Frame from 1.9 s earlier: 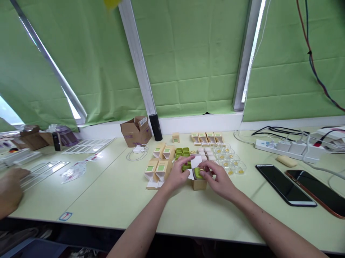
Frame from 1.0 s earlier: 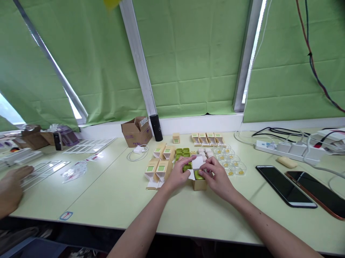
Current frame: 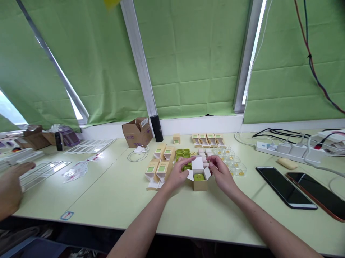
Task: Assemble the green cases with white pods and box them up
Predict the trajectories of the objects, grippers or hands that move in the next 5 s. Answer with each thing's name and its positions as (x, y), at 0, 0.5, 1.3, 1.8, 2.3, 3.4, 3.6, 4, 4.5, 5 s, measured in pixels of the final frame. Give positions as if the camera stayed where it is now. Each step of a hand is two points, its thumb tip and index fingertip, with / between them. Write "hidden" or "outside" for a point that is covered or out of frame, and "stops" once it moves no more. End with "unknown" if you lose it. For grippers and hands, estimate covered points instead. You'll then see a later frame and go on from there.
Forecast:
left hand: (187, 174)/(196, 158) (186, 170)/(195, 158) (194, 171)/(196, 159) (195, 171)/(195, 160) (195, 171)/(195, 160) (193, 171)/(194, 168) (192, 172)/(195, 171) (193, 173)/(196, 171) (195, 180)/(197, 177) (195, 181)/(197, 182)
right hand: (208, 161)/(207, 161) (211, 171)/(208, 162) (208, 171)/(207, 163) (207, 171)/(207, 163) (201, 171)/(204, 166) (200, 173)/(205, 170) (204, 172)/(206, 169) (203, 173)/(205, 173) (204, 177)/(205, 177) (206, 179)/(205, 179)

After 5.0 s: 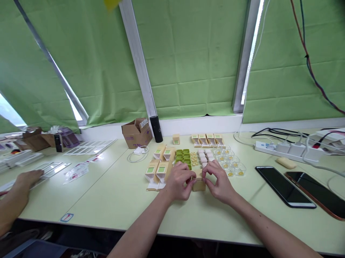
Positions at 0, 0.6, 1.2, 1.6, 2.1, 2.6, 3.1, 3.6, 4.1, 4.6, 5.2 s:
small tan carton: (198, 183) (199, 182) (198, 181) (199, 179) (199, 180) (199, 180) (201, 180) (189, 138) (184, 142) (181, 144) (178, 144)
left hand: (195, 181)/(196, 182) (196, 184)/(196, 187) (188, 177)/(191, 180) (185, 174)/(190, 176) (186, 175)/(189, 180) (192, 174)/(195, 167) (200, 184)/(206, 169) (187, 142)/(193, 134) (183, 142)/(186, 137) (179, 144)/(182, 140) (175, 146)/(178, 144)
right hand: (205, 179)/(205, 179) (206, 182)/(206, 183) (210, 175)/(209, 170) (210, 182)/(205, 174) (209, 172)/(208, 167) (210, 168)/(211, 165) (209, 167)/(209, 164) (206, 170)/(206, 163) (204, 175)/(202, 168) stops

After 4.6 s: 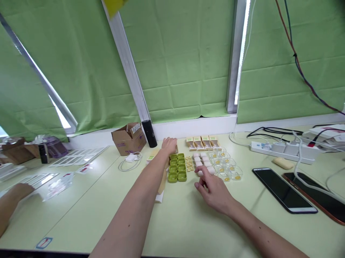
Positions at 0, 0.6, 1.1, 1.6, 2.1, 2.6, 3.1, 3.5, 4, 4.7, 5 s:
small tan carton: (176, 148) (173, 149) (173, 149) (173, 149) (171, 148) stops
green case shell: (182, 176) (182, 176) (182, 176) (182, 176) (182, 176) (182, 176) (182, 176) (187, 177) (192, 171) stops
left hand: (174, 148)/(176, 144) (169, 152)/(172, 149) (170, 154)/(172, 151) (170, 154)/(172, 150) (167, 143)/(170, 141) (176, 167)/(180, 167) (179, 181)/(181, 178) (182, 179)/(186, 181) (185, 179)/(191, 177) (186, 177)/(189, 167) (188, 174)/(186, 167)
right hand: (198, 184)/(195, 176) (197, 185)/(194, 175) (197, 185)/(194, 176) (197, 185)/(194, 176) (199, 192)/(199, 196) (203, 189)/(194, 188) (192, 189)/(193, 188) (195, 184)/(194, 177) (195, 178)/(195, 168) (195, 178)/(190, 169) (193, 181)/(192, 164)

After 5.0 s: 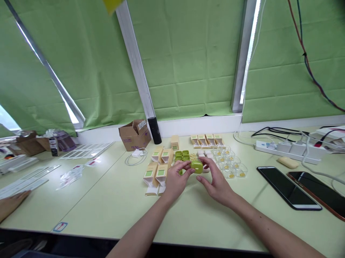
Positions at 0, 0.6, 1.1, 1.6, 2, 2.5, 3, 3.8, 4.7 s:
green case shell: (197, 166) (199, 166) (200, 168) (195, 165) (186, 154) (184, 155) (184, 156) (186, 156) (190, 159)
small yellow insert: hidden hidden hidden hidden hidden hidden hidden (200, 165) (206, 157)
left hand: (194, 169)/(192, 162) (192, 167)/(194, 166) (196, 173)/(192, 167) (197, 170)/(195, 158) (186, 157)/(184, 150) (185, 159)/(179, 151) (185, 161)/(180, 152) (188, 162)/(182, 153) (191, 164)/(186, 154)
right hand: (199, 176)/(198, 159) (200, 171)/(199, 161) (201, 170)/(198, 162) (203, 167)/(200, 161) (207, 164)/(206, 160) (201, 166)/(198, 166) (198, 164)/(195, 166) (202, 163)/(203, 162) (208, 158)/(206, 157)

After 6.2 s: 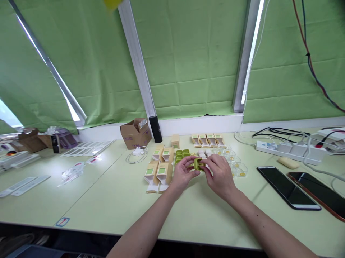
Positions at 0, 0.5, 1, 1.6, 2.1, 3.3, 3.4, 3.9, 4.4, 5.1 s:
left hand: (202, 172)/(196, 158) (203, 174)/(197, 160) (203, 174)/(198, 160) (200, 171)/(195, 158) (194, 165)/(194, 159) (194, 165)/(194, 168) stops
right hand: (204, 164)/(200, 163) (204, 165)/(200, 167) (203, 166)/(200, 167) (204, 170)/(199, 156) (203, 170)/(201, 159) stops

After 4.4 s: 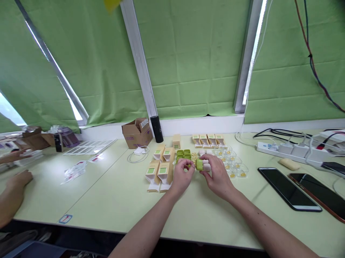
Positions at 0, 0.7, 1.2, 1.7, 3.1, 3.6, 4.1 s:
left hand: (194, 165)/(194, 167) (193, 164)/(193, 166) (189, 160)/(188, 161) (199, 170)/(197, 156) (195, 168)/(197, 157) stops

